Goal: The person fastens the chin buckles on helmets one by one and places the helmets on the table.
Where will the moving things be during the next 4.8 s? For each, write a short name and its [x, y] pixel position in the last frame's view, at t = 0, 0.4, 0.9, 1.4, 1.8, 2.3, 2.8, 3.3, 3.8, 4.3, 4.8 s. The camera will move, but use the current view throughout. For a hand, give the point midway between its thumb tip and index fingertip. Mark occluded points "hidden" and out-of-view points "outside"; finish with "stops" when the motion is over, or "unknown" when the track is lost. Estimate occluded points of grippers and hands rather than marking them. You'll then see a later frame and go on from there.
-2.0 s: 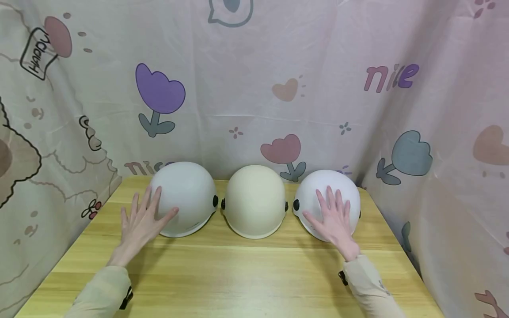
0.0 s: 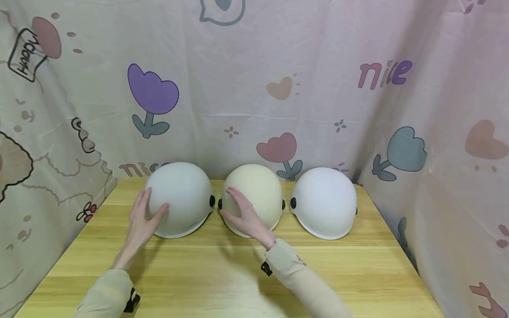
white helmet with black chin strap: [179, 200] [179, 200] [179, 200] [178, 200] [175, 203] [171, 205] [166, 209] [168, 207] [166, 204] [169, 202] [163, 205]
left hand: [149, 197] [147, 197] [142, 196] [143, 193] [138, 193] [133, 192] [130, 191] [127, 191] [127, 185] [134, 177] [145, 174]
right hand: [217, 201] [206, 200] [199, 198] [194, 195] [191, 196] [189, 195] [184, 197] [186, 195] [186, 195] [191, 189] [185, 192]

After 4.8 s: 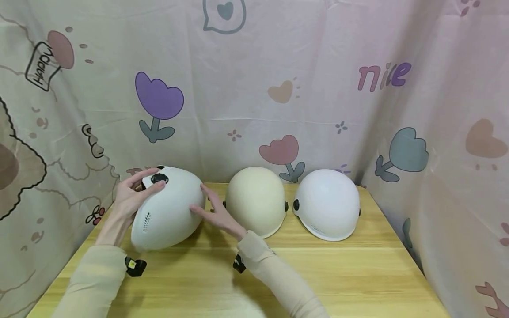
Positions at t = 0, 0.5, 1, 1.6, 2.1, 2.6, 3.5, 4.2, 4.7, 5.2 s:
white helmet with black chin strap: [169, 207] [174, 208] [178, 211] [177, 213] stops
left hand: [152, 176] [151, 173] [151, 180] [142, 182] [139, 185] [134, 185] [136, 197] stops
right hand: [190, 194] [190, 192] [186, 192] [178, 197] [186, 201] [190, 208] [190, 207] [179, 205] [170, 200] [167, 205]

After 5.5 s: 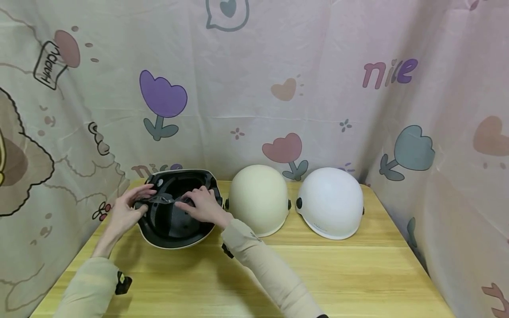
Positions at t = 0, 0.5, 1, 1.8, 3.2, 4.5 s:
right hand: [171, 205] [182, 195] [191, 188] [186, 197] [185, 205] [186, 207]

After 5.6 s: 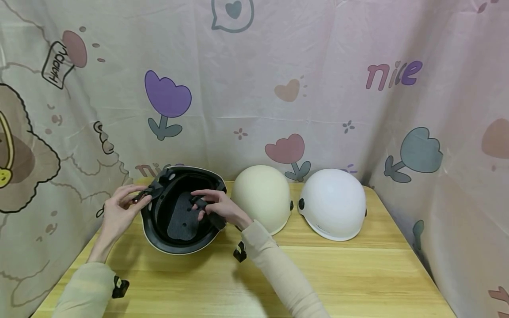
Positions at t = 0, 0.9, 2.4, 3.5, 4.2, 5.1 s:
left hand: [138, 195] [144, 188] [173, 196] [172, 207] [175, 211] [165, 207]

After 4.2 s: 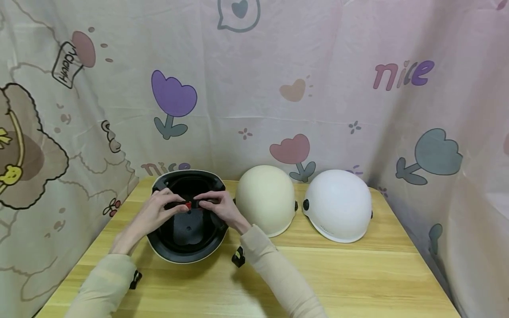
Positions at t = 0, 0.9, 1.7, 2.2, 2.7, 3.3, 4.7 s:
white helmet with black chin strap: [188, 216] [189, 213] [181, 213] [181, 211] [174, 210] [173, 207] [176, 203]
left hand: [180, 210] [170, 206] [161, 210] [154, 211] [141, 201] [126, 193] [132, 189]
right hand: [189, 202] [191, 199] [203, 197] [205, 201] [202, 207] [201, 211] [201, 214]

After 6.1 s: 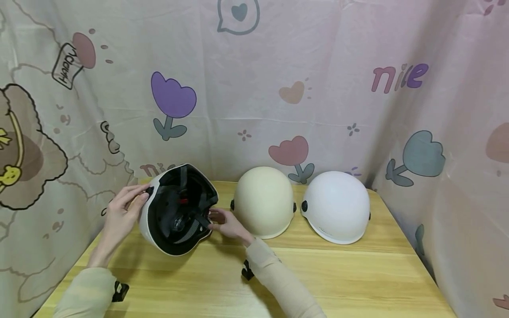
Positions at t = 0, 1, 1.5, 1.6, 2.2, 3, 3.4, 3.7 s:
white helmet with black chin strap: [177, 209] [179, 207] [179, 207] [179, 207] [180, 206] [178, 208] [164, 208] [159, 209]
left hand: [139, 192] [143, 190] [143, 189] [143, 189] [146, 190] [148, 189] [150, 183] [146, 181]
right hand: [202, 219] [187, 195] [167, 188] [164, 188] [156, 185] [159, 183] [161, 181] [165, 179]

